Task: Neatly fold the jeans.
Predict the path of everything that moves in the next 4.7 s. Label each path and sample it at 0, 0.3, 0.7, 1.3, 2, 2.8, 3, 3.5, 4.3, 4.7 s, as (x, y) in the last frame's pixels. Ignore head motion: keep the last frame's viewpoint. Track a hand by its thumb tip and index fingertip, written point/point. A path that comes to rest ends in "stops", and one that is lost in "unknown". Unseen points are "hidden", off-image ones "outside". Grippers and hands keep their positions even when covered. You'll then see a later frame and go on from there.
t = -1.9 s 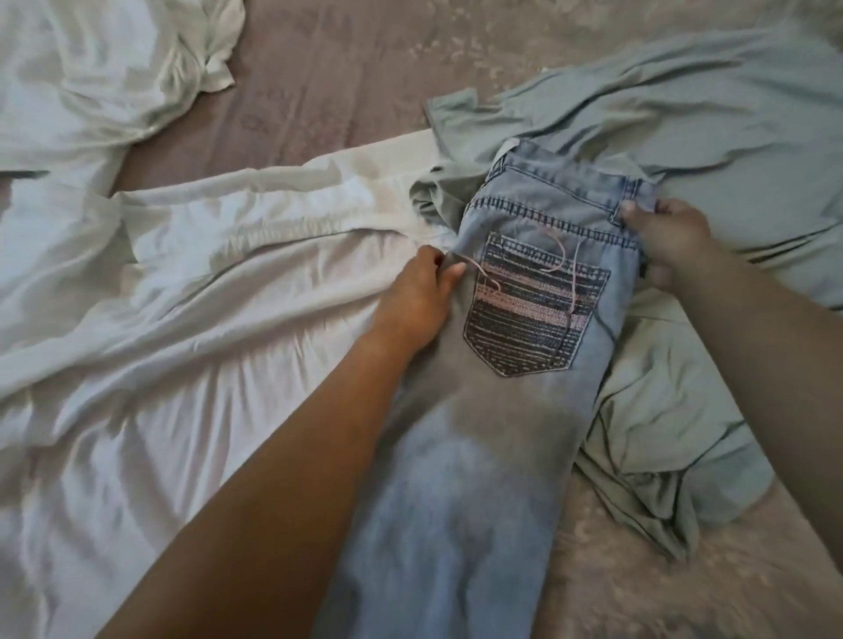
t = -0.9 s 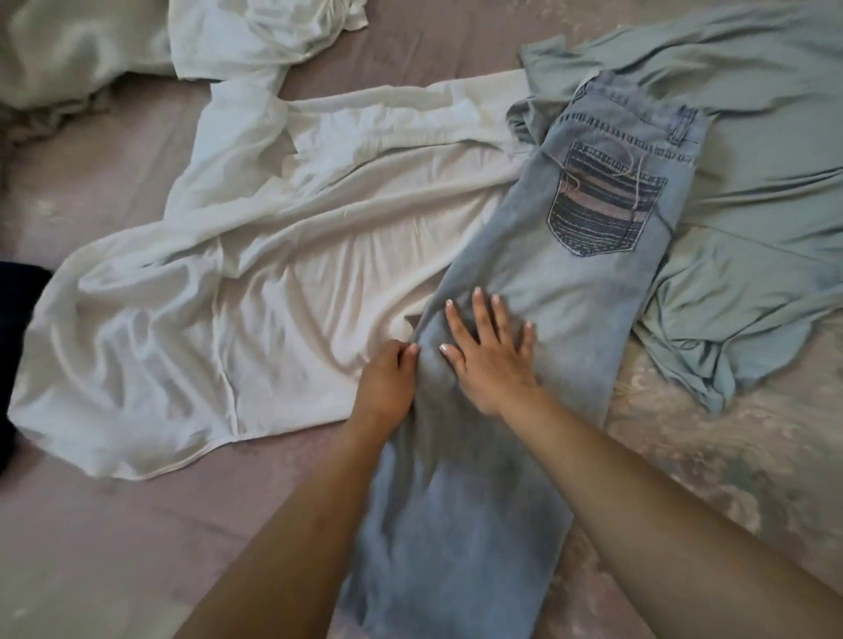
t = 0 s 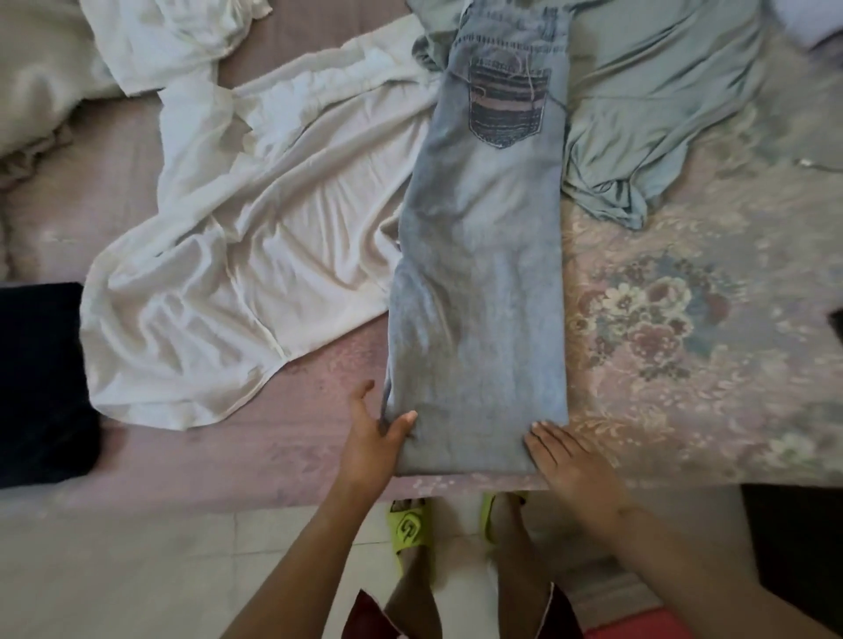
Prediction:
light blue jeans: (485, 250) (501, 302) (514, 252) (504, 233) (497, 232) (491, 273) (496, 272) (493, 280) (522, 199) (523, 193)
left hand: (411, 414)/(377, 379) (434, 493)/(436, 495) (451, 267)/(440, 296) (413, 262)/(438, 293) (464, 358)/(435, 332) (447, 331)/(428, 351) (448, 343)/(421, 345) (464, 376)/(425, 337) (415, 163)/(405, 176) (465, 207)/(441, 193)
right hand: (548, 466)/(535, 443) (597, 521)/(576, 521) (598, 258)/(588, 251) (559, 285)/(558, 292) (559, 293)/(562, 313) (567, 302)/(575, 320) (577, 313)/(581, 324) (527, 367)/(542, 326) (630, 146)/(599, 166) (582, 192)/(588, 181)

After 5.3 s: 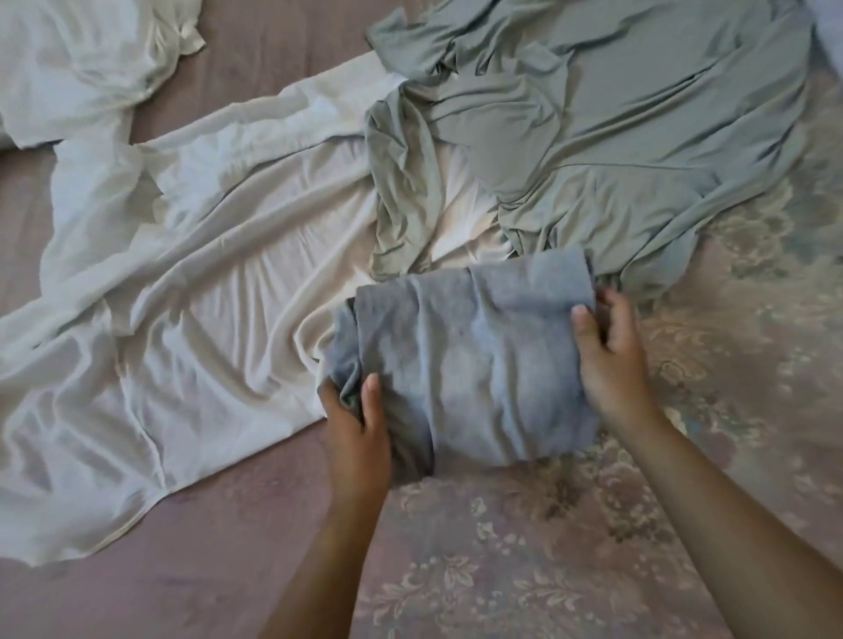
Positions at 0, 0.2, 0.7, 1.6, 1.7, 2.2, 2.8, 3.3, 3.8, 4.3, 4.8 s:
light blue jeans: (474, 362) (456, 364) (457, 360) (474, 433) (467, 447) (476, 448) (487, 441) (480, 434) stops
left hand: (372, 378)/(356, 370) (360, 372)/(317, 369) (389, 467)/(375, 461) (343, 518)/(339, 519) (349, 495)/(340, 484) (381, 396)/(372, 421) (413, 308)/(395, 344) (416, 304)/(393, 318) (354, 312)/(359, 356) (368, 405)/(367, 432) (360, 518)/(362, 526)
right hand: (576, 313)/(581, 300) (551, 327)/(564, 325) (562, 411)/(566, 417) (578, 522)/(573, 527) (585, 489)/(583, 486) (606, 358)/(606, 369) (591, 334)/(590, 357) (594, 330)/(594, 349) (619, 332)/(608, 355) (605, 387)/(589, 401) (578, 521)/(571, 517)

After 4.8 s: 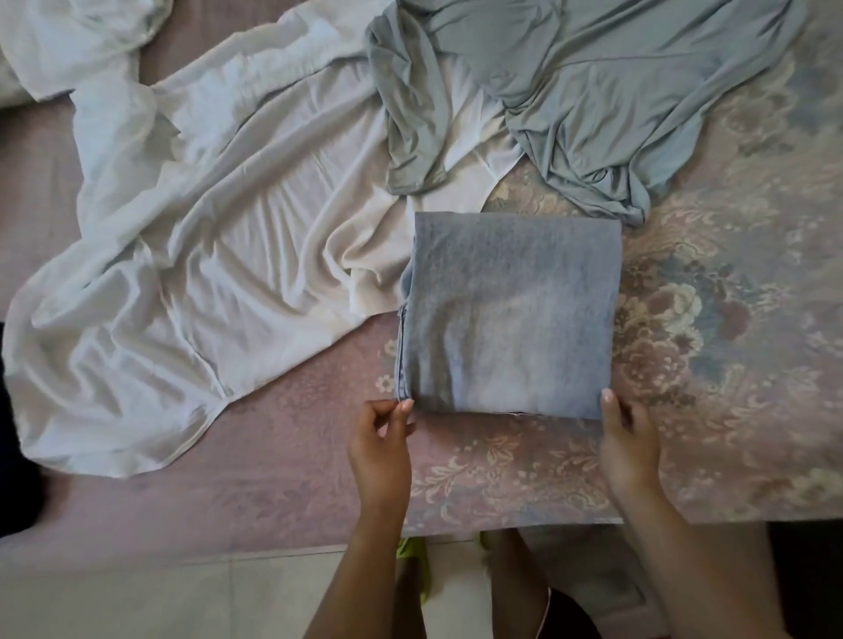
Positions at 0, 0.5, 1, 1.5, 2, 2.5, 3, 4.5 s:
light blue jeans: (511, 314) (506, 312) (506, 312) (506, 312) (506, 304) (564, 239) hidden outside
left hand: (406, 399)/(409, 407) (457, 324)/(444, 284) (485, 304)/(477, 254) (469, 431)/(473, 335) (446, 371)/(472, 348) (494, 271)/(515, 210) unknown
right hand: (606, 387)/(599, 390) (562, 333)/(590, 301) (504, 313)/(529, 265) (486, 436)/(505, 340) (534, 378)/(517, 343) (594, 271)/(549, 238) unknown

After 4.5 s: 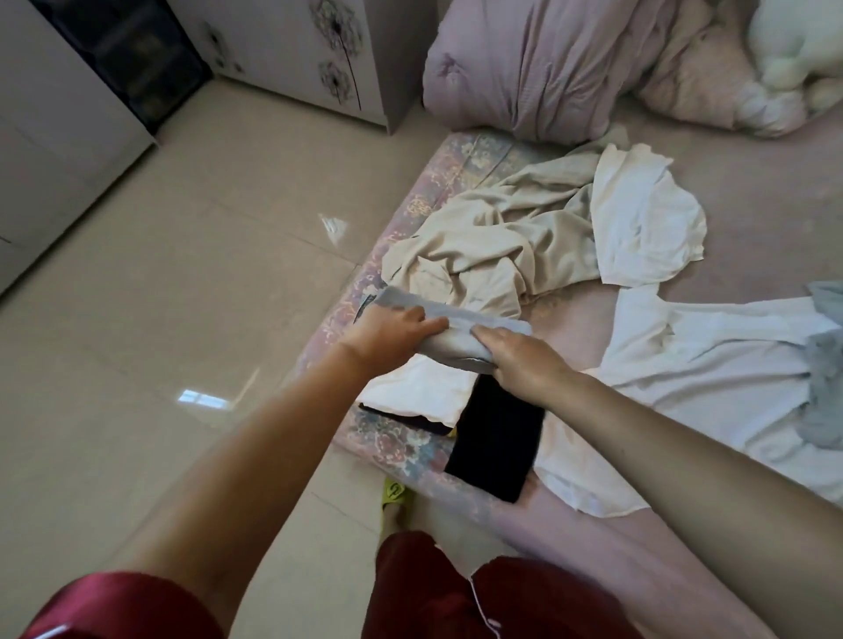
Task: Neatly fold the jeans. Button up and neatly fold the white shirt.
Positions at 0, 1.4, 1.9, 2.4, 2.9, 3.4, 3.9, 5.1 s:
light blue jeans: (454, 335) (426, 337) stops
large grey-beige garment: (501, 237) (501, 237) (501, 237) (487, 242) (572, 180) (617, 210) (607, 229) (607, 229)
small tan garment: hidden (500, 343) (500, 343) (500, 343) (500, 343) (500, 343) (515, 268) (584, 227)
left hand: (402, 346)/(438, 319) (418, 352)/(422, 334) (433, 353)/(434, 332) (435, 351)/(432, 335) (442, 351)/(444, 323) (435, 370)/(428, 354) (433, 378)/(428, 353) (386, 352)/(391, 350)
right hand: (489, 361)/(472, 332) (433, 372)/(444, 362) (480, 274)/(491, 247) (510, 282)/(502, 277) (654, 62)/(655, 64) (586, 233)/(591, 224) (505, 305)/(499, 296) (403, 385)/(424, 351)

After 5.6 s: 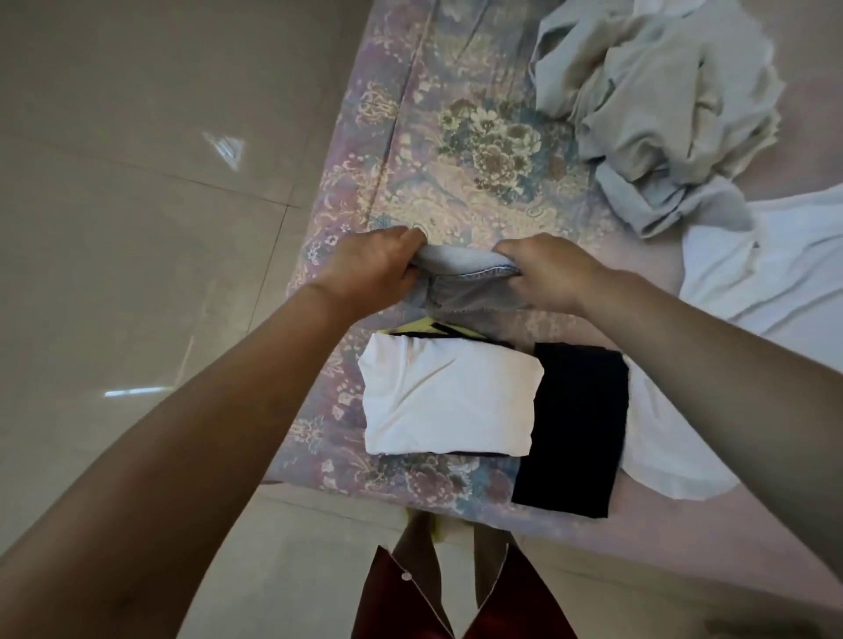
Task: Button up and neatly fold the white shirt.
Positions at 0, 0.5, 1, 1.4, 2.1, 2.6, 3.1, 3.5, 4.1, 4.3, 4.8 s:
light blue jeans: (461, 277) (484, 84) (468, 224) (457, 251) (476, 225) stops
white shirt: (771, 290) (771, 290) (771, 290) (771, 290) (771, 290) (771, 290) (771, 290) (771, 290) (819, 373) outside outside
left hand: (408, 258)/(406, 240) (409, 111)/(416, 113) (411, 275)/(426, 252) (403, 306)/(421, 267) (469, 234)/(474, 199) (506, 273)/(482, 256) (700, 422)/(700, 377) (822, 467)/(815, 401) (787, 517)/(822, 491) outside/(836, 441) outside/(834, 358)
right hand: (509, 267)/(497, 257) (532, 132)/(519, 104) (502, 324)/(491, 275) (493, 324)/(485, 300) (475, 234)/(498, 207) (619, 324)/(638, 299) (834, 406)/(841, 372) outside outside outside outside

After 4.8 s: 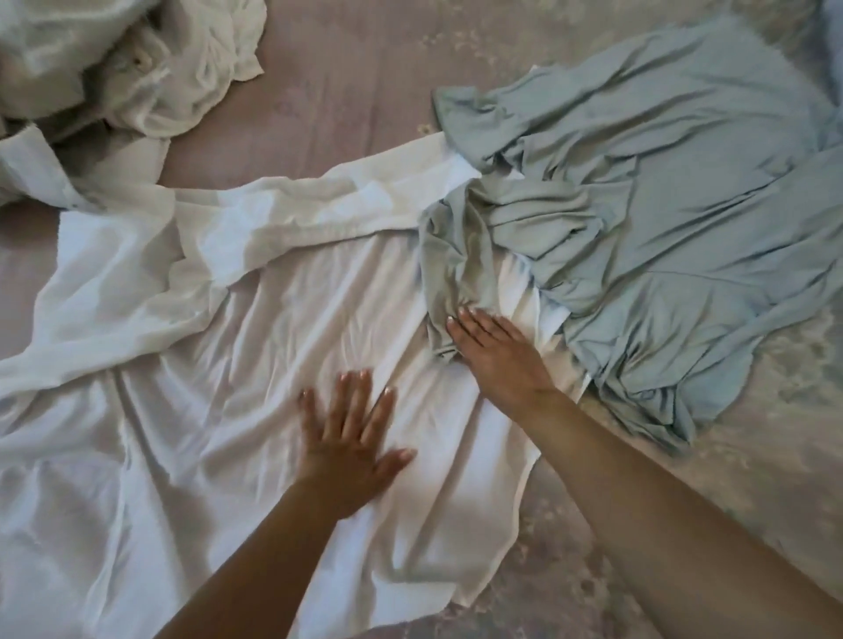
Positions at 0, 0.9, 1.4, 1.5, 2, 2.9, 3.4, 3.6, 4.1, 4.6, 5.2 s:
white shirt: (263, 382) (263, 382) (236, 393) (242, 395) outside hidden hidden hidden hidden hidden hidden
sage green top: (665, 224) (659, 190) stops
left hand: (405, 439)/(380, 384) (300, 354)/(301, 303) (286, 261)/(271, 212) (269, 260)/(265, 237) outside unknown
right hand: (469, 339)/(456, 311) (394, 267)/(387, 215) (369, 250)/(358, 244) (372, 258)/(359, 248) (320, 183)/(327, 177) unknown

